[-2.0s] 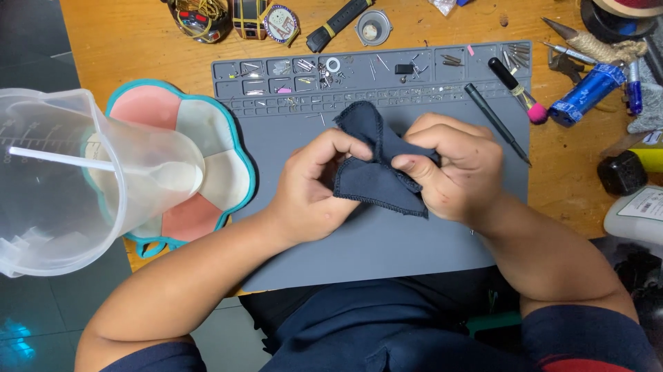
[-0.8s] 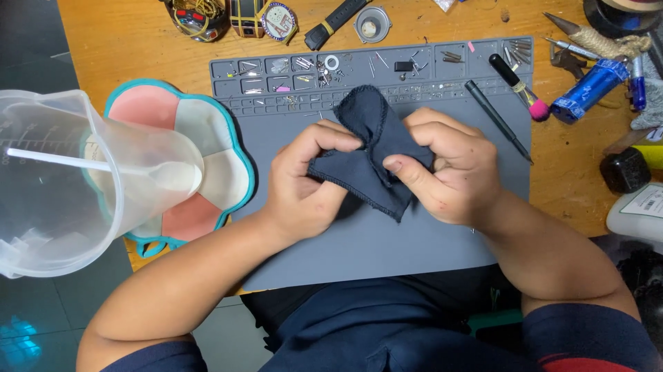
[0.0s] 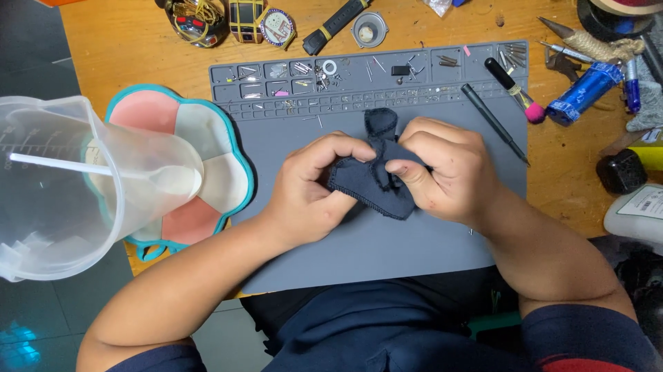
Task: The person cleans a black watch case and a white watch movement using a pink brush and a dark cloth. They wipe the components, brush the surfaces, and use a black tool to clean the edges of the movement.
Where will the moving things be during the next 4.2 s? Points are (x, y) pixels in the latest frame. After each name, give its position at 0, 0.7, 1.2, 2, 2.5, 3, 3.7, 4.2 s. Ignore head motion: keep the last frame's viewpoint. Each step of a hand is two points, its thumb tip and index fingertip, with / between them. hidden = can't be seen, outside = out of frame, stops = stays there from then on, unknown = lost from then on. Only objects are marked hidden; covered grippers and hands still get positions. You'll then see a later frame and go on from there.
dark cleaning cloth: (377, 170) (408, 130) (406, 136) (392, 141) (591, 87) (550, 102) stops
black watch dial: hidden hidden hidden (373, 161) (366, 139) (357, 159) (408, 136) (403, 137)
left hand: (375, 174)/(369, 157) (343, 188)/(364, 175) (324, 167)/(356, 193) (372, 177)/(370, 165) (356, 150)/(350, 153) (372, 161)/(374, 152) (389, 177)/(381, 115) (386, 157)/(385, 120)
right hand: (390, 150)/(404, 165) (435, 125)/(448, 100) (439, 121)/(440, 118) (391, 152)/(413, 149) (649, 51)/(631, 54) (412, 165)/(414, 129) (420, 130)/(420, 117) (416, 125)/(417, 119)

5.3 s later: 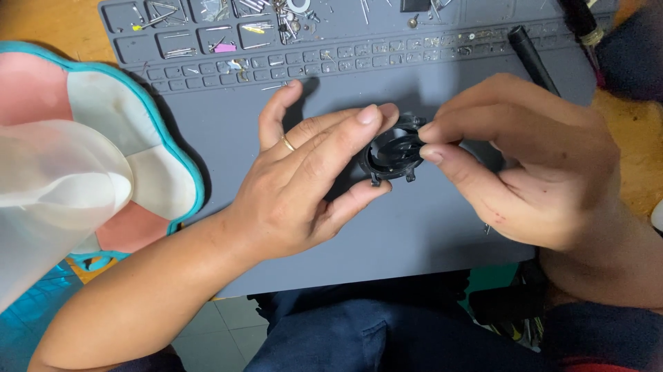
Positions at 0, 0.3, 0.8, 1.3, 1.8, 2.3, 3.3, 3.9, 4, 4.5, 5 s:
black watch dial: (400, 146) (395, 154) (391, 158) (390, 157) (387, 157) (386, 160) (385, 158) (390, 152) (390, 151) (382, 148) (387, 140)
left hand: (386, 181)/(370, 116) (386, 184)/(374, 122) (385, 185)/(372, 122) (387, 187)/(371, 127) (385, 189)/(372, 126) (384, 191)/(372, 142) (390, 192)/(364, 142) (394, 199)/(344, 117) (394, 198)/(344, 115) (383, 200)/(350, 118) (365, 190)/(357, 103)
right hand: (423, 141)/(431, 135) (418, 150)/(421, 144) (415, 149)/(414, 150) (411, 145)/(416, 150) (401, 158)/(413, 143) (396, 154)/(418, 151) (388, 155)/(413, 146) (415, 163)/(414, 148) (401, 182)/(401, 157) (401, 215)/(392, 140) (406, 180)/(390, 124)

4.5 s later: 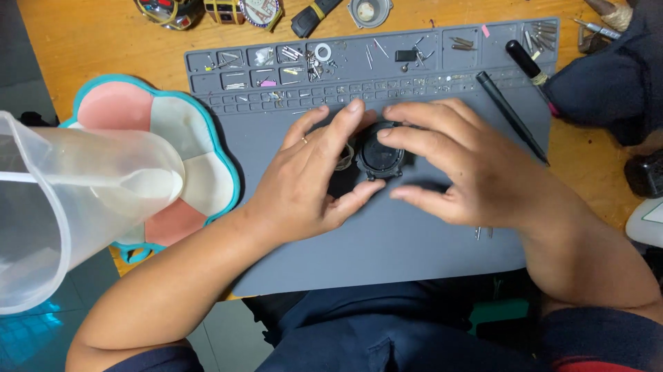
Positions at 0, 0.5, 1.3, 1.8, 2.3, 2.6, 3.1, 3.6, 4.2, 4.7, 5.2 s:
white watch movement: (344, 157) (347, 149) (351, 133) (312, 92) (331, 88) (336, 102) (342, 99) (339, 100) (340, 101) (333, 101) (335, 106)
pink brush with black handle: (536, 75) (536, 75) (525, 64) (523, 64) (405, 102) (424, 103) (428, 71) (412, 111) (412, 105) (426, 85) (405, 100)
left hand: (381, 184)/(356, 110) (367, 182)/(360, 107) (355, 152)/(339, 101) (286, 92)/(297, 48) (314, 106)/(310, 47) (318, 114)/(314, 52) (329, 123)/(314, 54) (321, 114)/(319, 58) (319, 116)/(320, 58) (309, 103)/(315, 53) (314, 107)/(317, 48)
right hand: (395, 197)/(385, 133) (399, 174)/(385, 127) (528, 73)/(533, 43) (551, 75)/(567, 45) (408, 112)/(429, 85) (425, 107)/(448, 93) (427, 87)/(445, 66) (417, 112)/(438, 86) (421, 105)/(435, 79) (424, 95)/(444, 67) (410, 104)/(425, 86)

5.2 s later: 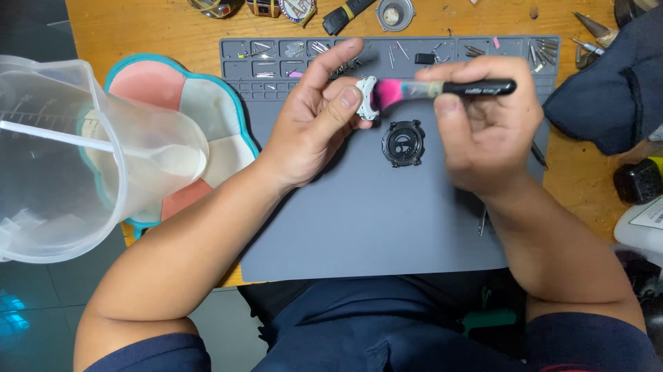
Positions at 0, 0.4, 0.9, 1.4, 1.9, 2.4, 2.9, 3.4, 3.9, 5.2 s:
white watch movement: (368, 98) (367, 95) (374, 102) (379, 93) (376, 97) (385, 119) (393, 166) (404, 153) (399, 147) (409, 138)
pink brush with black handle: (443, 89) (467, 67) (446, 86) (458, 90) (447, 111) (448, 151) stops
left hand: (354, 94)/(357, 45) (354, 94)/(357, 45) (362, 107)/(362, 44) (360, 105)/(361, 52) (356, 98)/(367, 57) (365, 115)/(373, 60) (370, 149)/(401, 86) (381, 153)/(380, 78) (388, 161)/(392, 86) (396, 168)/(386, 139)
right hand: (448, 93)/(464, 77) (464, 76)/(485, 60) (453, 88)/(473, 71) (454, 101)/(483, 87) (453, 112)/(475, 100) (444, 125)/(451, 81) (407, 179)/(403, 125) (402, 180)/(431, 123) (391, 161)/(422, 132) (416, 160)/(404, 102)

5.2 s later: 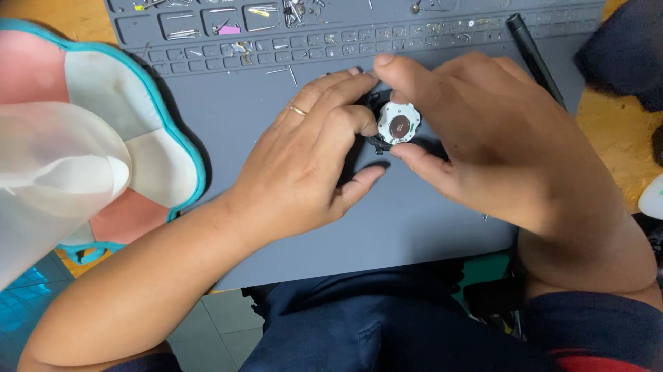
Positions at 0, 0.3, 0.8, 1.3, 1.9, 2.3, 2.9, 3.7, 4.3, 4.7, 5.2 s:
black watch case: (381, 124) (382, 125) (381, 126) (382, 127) (383, 128) (385, 120) (383, 127) (381, 128) (371, 128) (373, 132) (365, 121)
white watch movement: (399, 123) (395, 124) (394, 122) (393, 124) (393, 125) (396, 121) (395, 129) (385, 137) (372, 134) (371, 138) (364, 126)
black pointed tool: (538, 64) (538, 64) (538, 64) (538, 64) (538, 64) (538, 64) (538, 64) (538, 64) (538, 64) (538, 64) (552, 32)
left hand: (381, 169)/(365, 133) (380, 161)/(362, 126) (383, 156)/(362, 123) (385, 154)/(365, 122) (384, 151)/(374, 114) (377, 153)/(359, 103) (362, 142)/(387, 90) (377, 165)/(382, 92) (379, 153)/(377, 100) (380, 153)/(382, 100) (375, 138)/(370, 88)
right hand: (408, 151)/(389, 70) (405, 150)/(382, 79) (404, 152)/(383, 84) (400, 153)/(378, 89) (405, 152)/(380, 92) (403, 139)/(373, 89) (402, 128)/(396, 109) (398, 148)/(424, 82) (481, 63)/(464, 32) (541, 49)/(570, 38) (563, 20)/outside

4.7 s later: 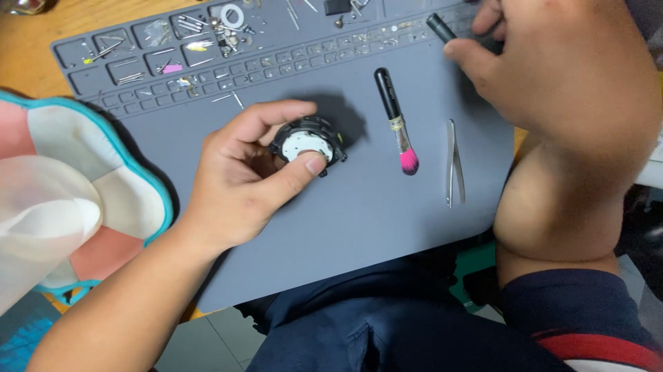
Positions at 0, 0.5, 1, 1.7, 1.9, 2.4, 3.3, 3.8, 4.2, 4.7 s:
black watch case: (308, 144) (298, 134) (284, 134) (273, 141) (272, 141) (275, 139) (252, 119) (271, 124) (271, 126) (269, 129)
white watch movement: (307, 149) (298, 140) (284, 138) (278, 146) (276, 146) (277, 143) (253, 124) (272, 125) (272, 129) (271, 132)
black pointed tool: (445, 33) (426, 36) (434, 36) (416, 152) (417, 158) (418, 175) (417, 153) (420, 141) (415, 151) (412, 166)
left hand: (318, 161)/(311, 114) (310, 148)/(297, 105) (298, 146)/(285, 103) (290, 154)/(283, 104) (286, 154)/(282, 105) (287, 151)/(285, 99) (258, 130)/(253, 84) (282, 137)/(263, 87) (283, 141)/(272, 86) (280, 139)/(278, 89)
right hand: (458, 45)/(479, 33) (430, 26)/outside (380, 57)/(381, 46) (353, 154)/(340, 131) (350, 152)/(341, 133) (344, 169)/(334, 141) (343, 157)/(337, 128) (353, 149)/(345, 116) (339, 148)/(329, 124) (325, 154)/(320, 128)

